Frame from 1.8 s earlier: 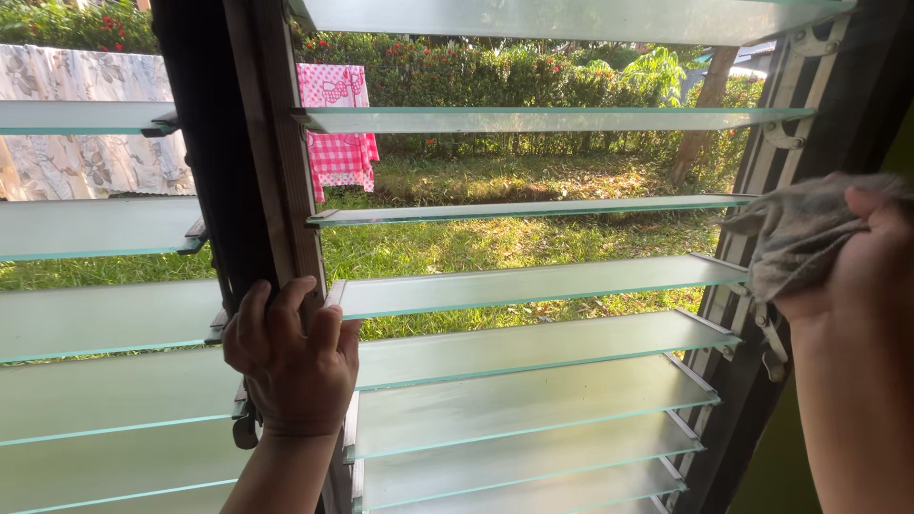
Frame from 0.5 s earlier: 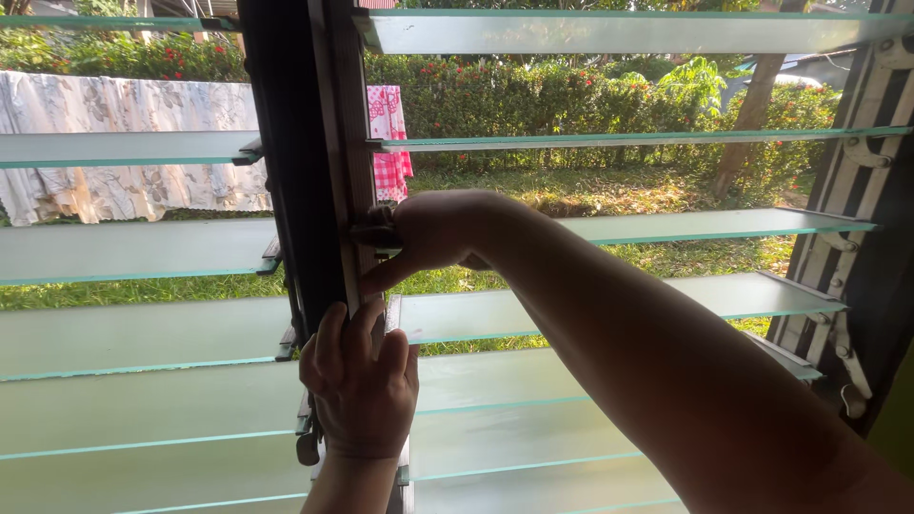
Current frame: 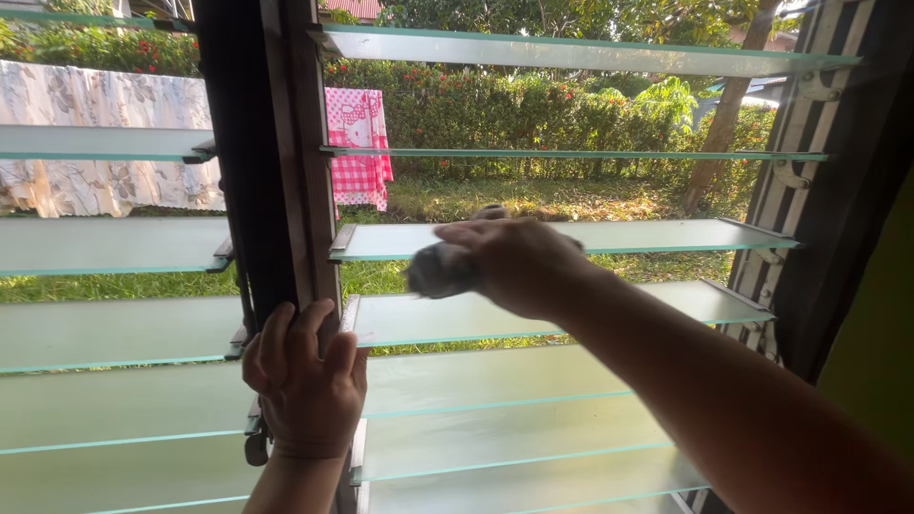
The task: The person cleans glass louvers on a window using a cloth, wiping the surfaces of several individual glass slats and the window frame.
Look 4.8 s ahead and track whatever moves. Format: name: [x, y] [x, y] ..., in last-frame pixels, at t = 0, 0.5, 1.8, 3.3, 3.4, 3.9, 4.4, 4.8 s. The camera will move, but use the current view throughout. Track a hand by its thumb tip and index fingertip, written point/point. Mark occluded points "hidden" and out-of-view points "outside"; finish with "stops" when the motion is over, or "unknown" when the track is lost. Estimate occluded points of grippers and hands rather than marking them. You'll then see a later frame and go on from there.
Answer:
grey cleaning cloth: [446, 268] [736, 257] [557, 424] [684, 441] [693, 426] [726, 197] [581, 174] [332, 160]
left hand: [359, 344]/[349, 350] [351, 342]/[343, 347] [497, 387]/[519, 406] [642, 372]/[571, 318] [640, 338]/[572, 283] [360, 290]/[349, 250] [358, 303]/[350, 258] [364, 296]/[343, 249]
right hand: [460, 268]/[442, 237] [740, 257]/[720, 230] [556, 420]/[555, 368] [662, 410]/[610, 396] [666, 393]/[615, 377] [798, 164]/[710, 167] [634, 135]/[596, 143] [365, 120]/[342, 141]

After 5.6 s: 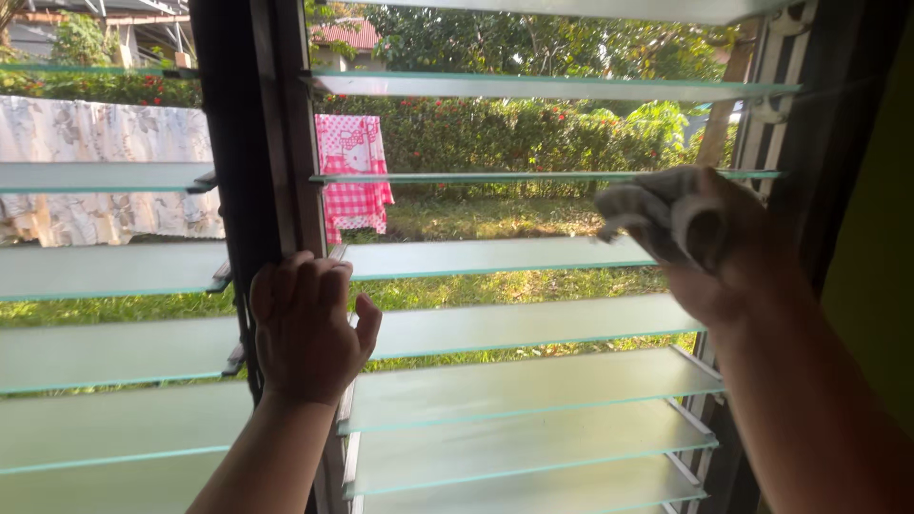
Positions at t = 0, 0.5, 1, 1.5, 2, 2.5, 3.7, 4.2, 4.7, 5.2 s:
grey cleaning cloth: [665, 214] [734, 209] [627, 194] [386, 219] [473, 156] [715, 164] [625, 88] [306, 66] [305, 118] [592, 123]
left hand: [359, 293]/[346, 271] [365, 294]/[347, 272] [360, 292]/[343, 268] [345, 291]/[342, 265] [332, 299]/[331, 278] [348, 290]/[324, 279] [347, 304]/[321, 291] [347, 303]/[323, 289] [346, 309]/[319, 297] [336, 312]/[315, 297]
right hand: [692, 185]/[646, 181] [694, 169]/[726, 169] [556, 159]/[580, 193] [329, 212]/[336, 189] [440, 201]/[424, 180] [686, 187]/[677, 175] [645, 59]/[642, 70] [322, 33]/[331, 59] [334, 90]/[308, 80] [617, 102]/[591, 96]

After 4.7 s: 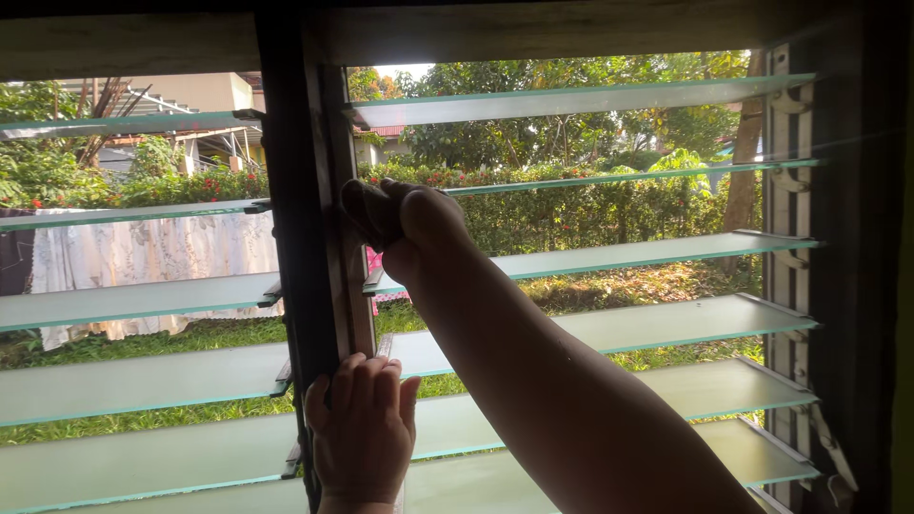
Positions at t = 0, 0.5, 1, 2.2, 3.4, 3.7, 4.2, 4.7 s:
grey cleaning cloth: [374, 211] [627, 191] [787, 154] [414, 238] [779, 219] [899, 170] [777, 140] [725, 111]
left hand: [417, 380]/[393, 371] [406, 384]/[388, 371] [401, 386]/[380, 373] [415, 390]/[393, 379] [411, 278]/[396, 206] [418, 273]/[404, 197] [406, 249]/[396, 240] [420, 259]/[402, 253]
right hand: [398, 187]/[375, 180] [648, 171]/[622, 167] [769, 131]/[800, 109] [350, 244]/[343, 216] [761, 185]/[749, 171] outside/[911, 140] [844, 98]/[788, 106] [786, 53]/[734, 73]

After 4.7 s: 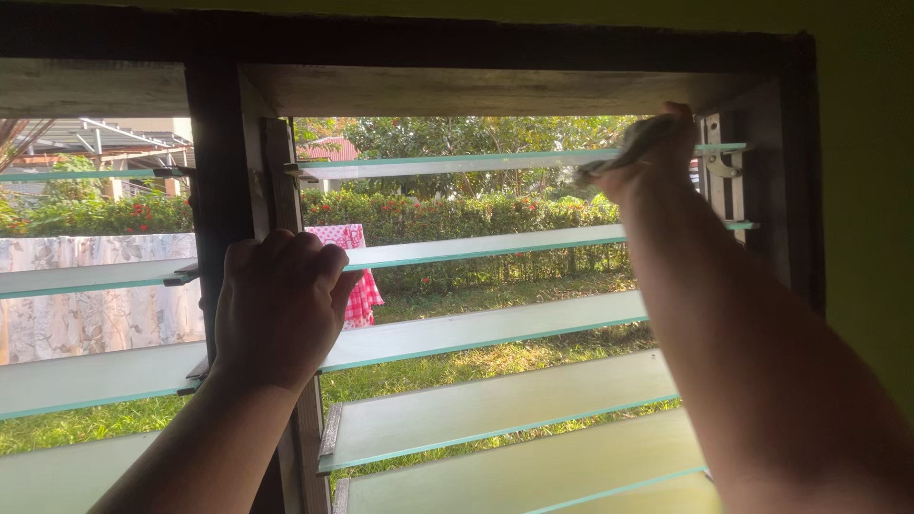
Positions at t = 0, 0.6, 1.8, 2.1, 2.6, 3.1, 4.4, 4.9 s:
grey cleaning cloth: [631, 150] [330, 159] [722, 125] [722, 188] [633, 170] [383, 174] [759, 184] [722, 242]
left hand: [354, 280]/[335, 274] [344, 278]/[334, 277] [348, 288]/[333, 279] [348, 295]/[333, 282] [358, 287]/[335, 284] [336, 284]/[339, 276] [302, 304]/[291, 290] [516, 420]/[499, 345]
right hand: [672, 103]/[637, 118] [350, 130]/[345, 139] [677, 122]/[749, 72] [657, 134]/[690, 150] [579, 161]/[597, 170] [310, 153]/[344, 158] [781, 148]/[779, 141] unknown

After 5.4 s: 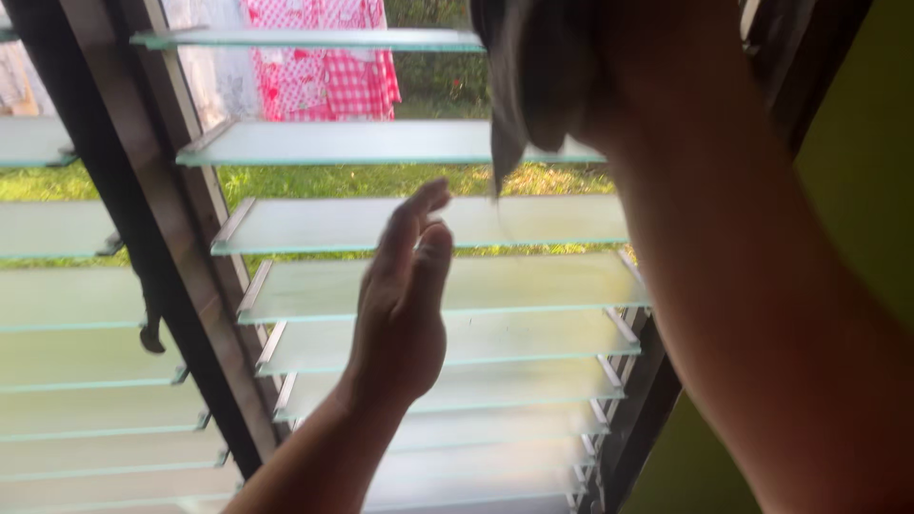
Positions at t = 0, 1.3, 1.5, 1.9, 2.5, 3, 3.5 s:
grey cleaning cloth: [531, 71] outside outside outside hidden hidden outside
left hand: [439, 233]/[439, 186] outside outside outside unknown

